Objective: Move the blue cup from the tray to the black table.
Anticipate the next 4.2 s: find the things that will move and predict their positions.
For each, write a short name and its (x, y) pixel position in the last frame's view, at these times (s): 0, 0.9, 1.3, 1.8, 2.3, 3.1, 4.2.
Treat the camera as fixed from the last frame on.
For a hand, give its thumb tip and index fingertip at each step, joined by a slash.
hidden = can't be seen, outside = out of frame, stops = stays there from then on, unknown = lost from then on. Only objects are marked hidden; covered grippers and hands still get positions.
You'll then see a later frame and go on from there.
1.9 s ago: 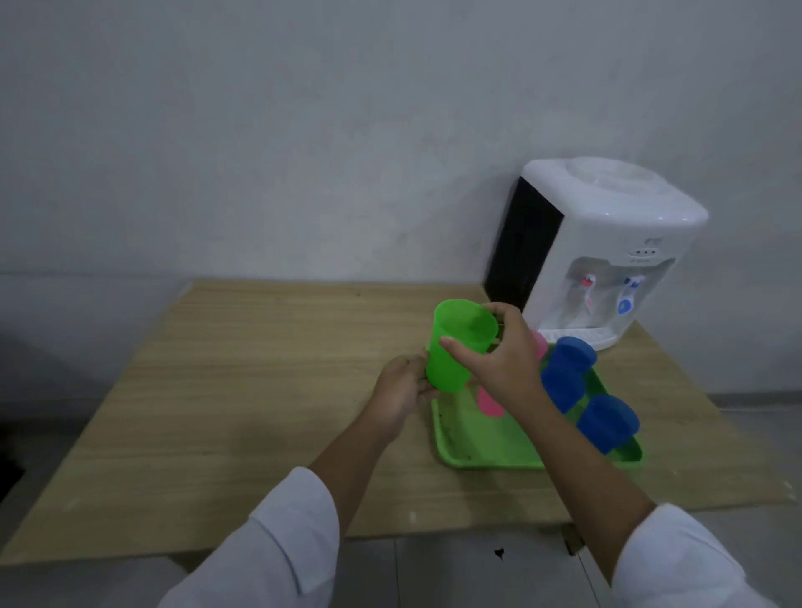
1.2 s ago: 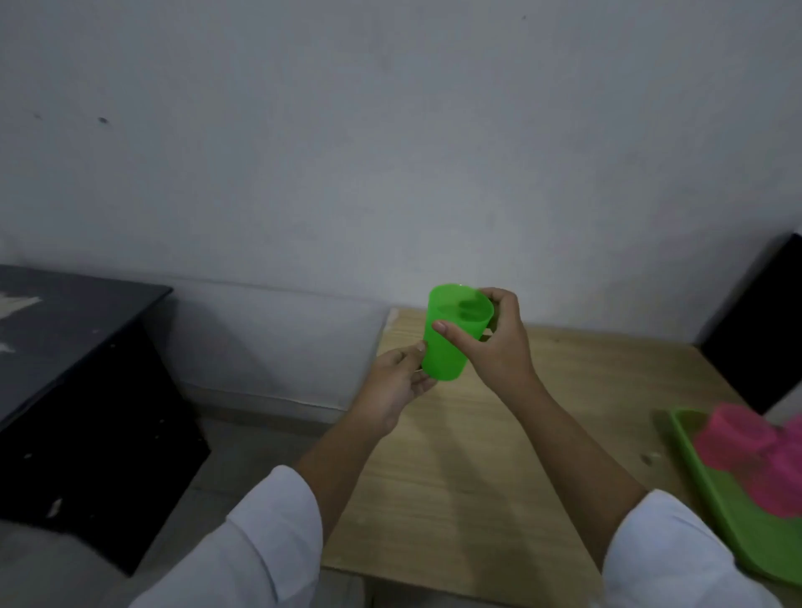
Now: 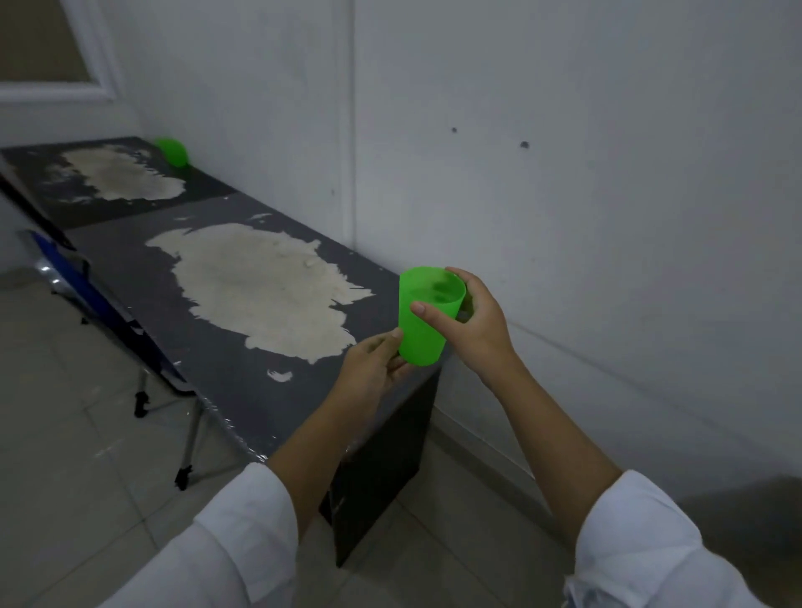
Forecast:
green plastic cup: (430, 315) (135, 233) (74, 186) (32, 155) (60, 147) (142, 147) (188, 159)
left hand: (400, 331)/(417, 337) (103, 241)/(126, 248) (45, 186)/(63, 195) (7, 152)/(15, 158) (39, 142)/(42, 147) (125, 143)/(135, 150) (169, 153)/(179, 158)
right hand: (414, 306)/(439, 274) (75, 209)/(116, 192) (21, 163)/(59, 150) outside/(16, 124) (24, 128)/(48, 121) (117, 129)/(135, 127) (172, 149)/(187, 147)

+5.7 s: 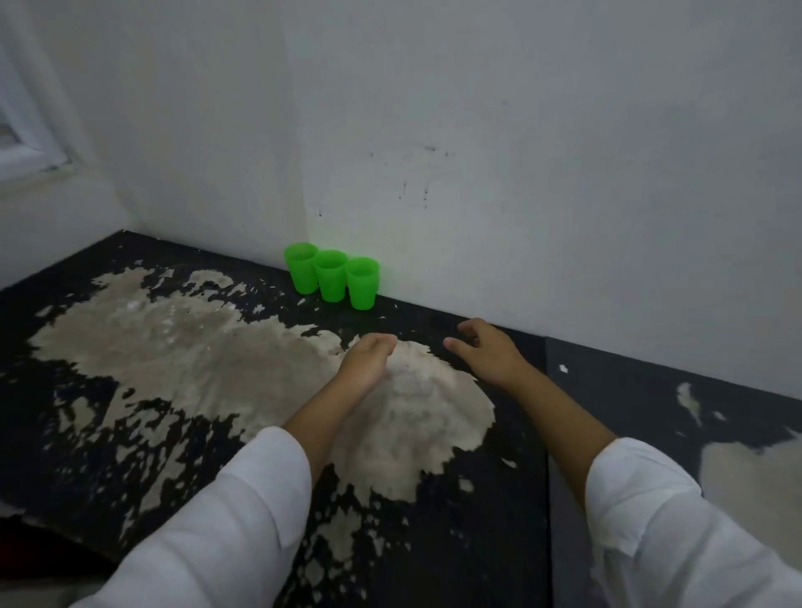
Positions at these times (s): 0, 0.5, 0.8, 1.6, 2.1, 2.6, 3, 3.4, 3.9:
left hand: (392, 336)/(396, 339) (554, 471)/(542, 457) outside unknown
right hand: (445, 340)/(458, 325) (649, 494)/(654, 445) outside unknown

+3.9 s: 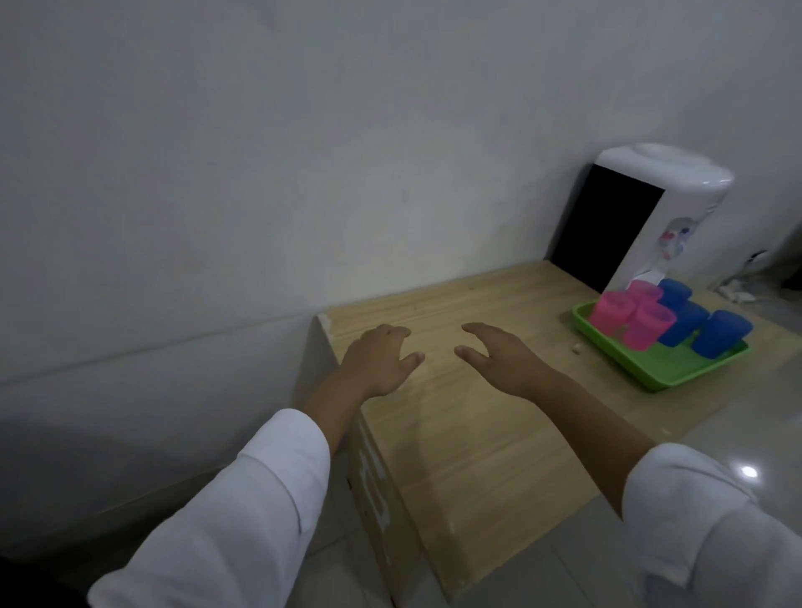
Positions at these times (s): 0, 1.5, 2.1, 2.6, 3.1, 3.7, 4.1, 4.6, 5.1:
blue plastic cup: (721, 333) (721, 333) (719, 332) (721, 334) (748, 317) (689, 300) (599, 319) (461, 381) (229, 436)
left hand: (423, 352)/(408, 329) (718, 351)/(701, 345) (723, 346)/(708, 341) (721, 344)/(707, 340) (720, 331)/(710, 334) (683, 313)/(684, 322) (595, 334)/(592, 343) (462, 389)/(450, 358) (217, 452)/(178, 395)
right hand: (456, 346)/(462, 322) (734, 339)/(741, 335) (726, 331)/(735, 317) (725, 330)/(738, 317) (758, 314)/(770, 297) (720, 298)/(716, 271) (629, 327)/(634, 286) (480, 395)/(474, 338) (227, 460)/(203, 386)

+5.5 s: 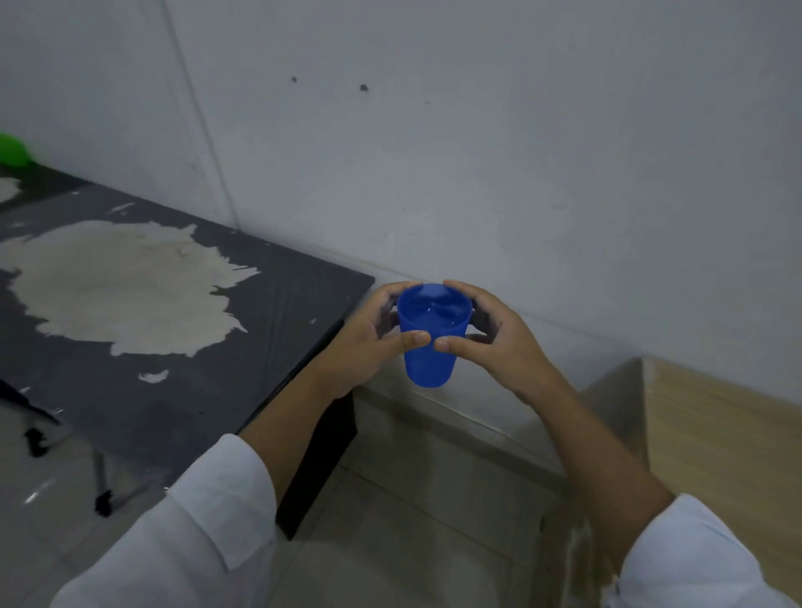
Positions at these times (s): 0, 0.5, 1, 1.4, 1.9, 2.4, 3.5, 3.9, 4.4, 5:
blue plastic cup: (432, 333) (280, 286) (161, 266) (131, 236) (134, 215) (176, 213) (207, 219) (203, 217) (202, 209) (202, 209)
left hand: (431, 333)/(427, 289) (237, 282)/(240, 244) (95, 250)/(105, 220) (69, 215)/(76, 187) (88, 195)/(92, 174) (141, 196)/(145, 180) (171, 202)/(177, 187) (166, 205)/(172, 201) (146, 195)/(157, 197) (129, 223)/(148, 213)
right hand: (435, 338)/(443, 284) (258, 320)/(276, 284) (119, 289)/(148, 264) (91, 248)/(118, 228) (91, 218)/(113, 204) (142, 212)/(155, 202) (178, 217)/(188, 210) (176, 215)/(190, 209) (164, 207)/(185, 200) (153, 226)/(186, 214)

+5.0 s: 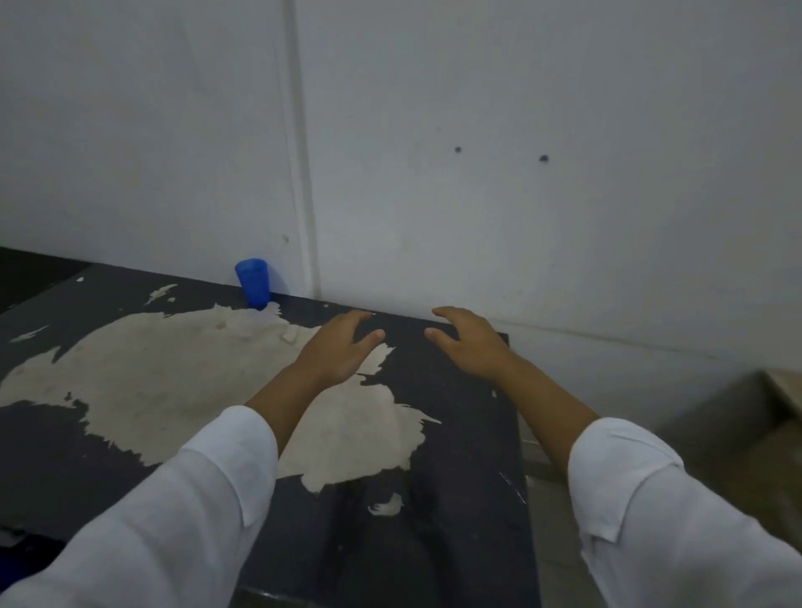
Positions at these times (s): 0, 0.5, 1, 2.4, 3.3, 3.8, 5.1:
left hand: (380, 330)/(367, 311) (538, 434)/(512, 389) outside outside outside outside outside
right hand: (427, 330)/(434, 308) (612, 431)/(609, 401) outside outside outside outside outside

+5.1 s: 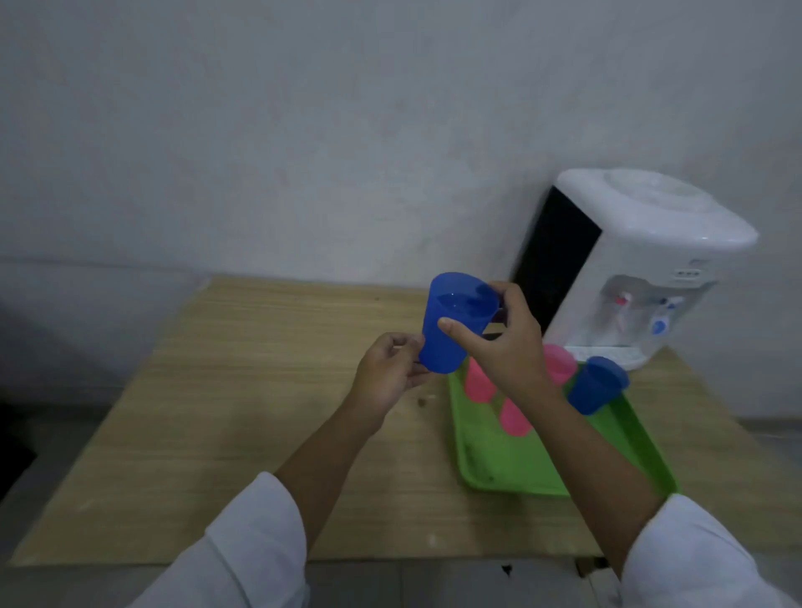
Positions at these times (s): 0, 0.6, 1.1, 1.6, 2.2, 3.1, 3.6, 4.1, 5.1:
blue plastic cup: (455, 322) (80, 313) outside outside outside outside outside outside outside
left hand: (419, 334)/(424, 344) (16, 329)/(73, 310) outside outside outside outside outside outside outside
right hand: (441, 321)/(475, 291) (4, 307)/(74, 266) outside outside outside outside outside outside outside

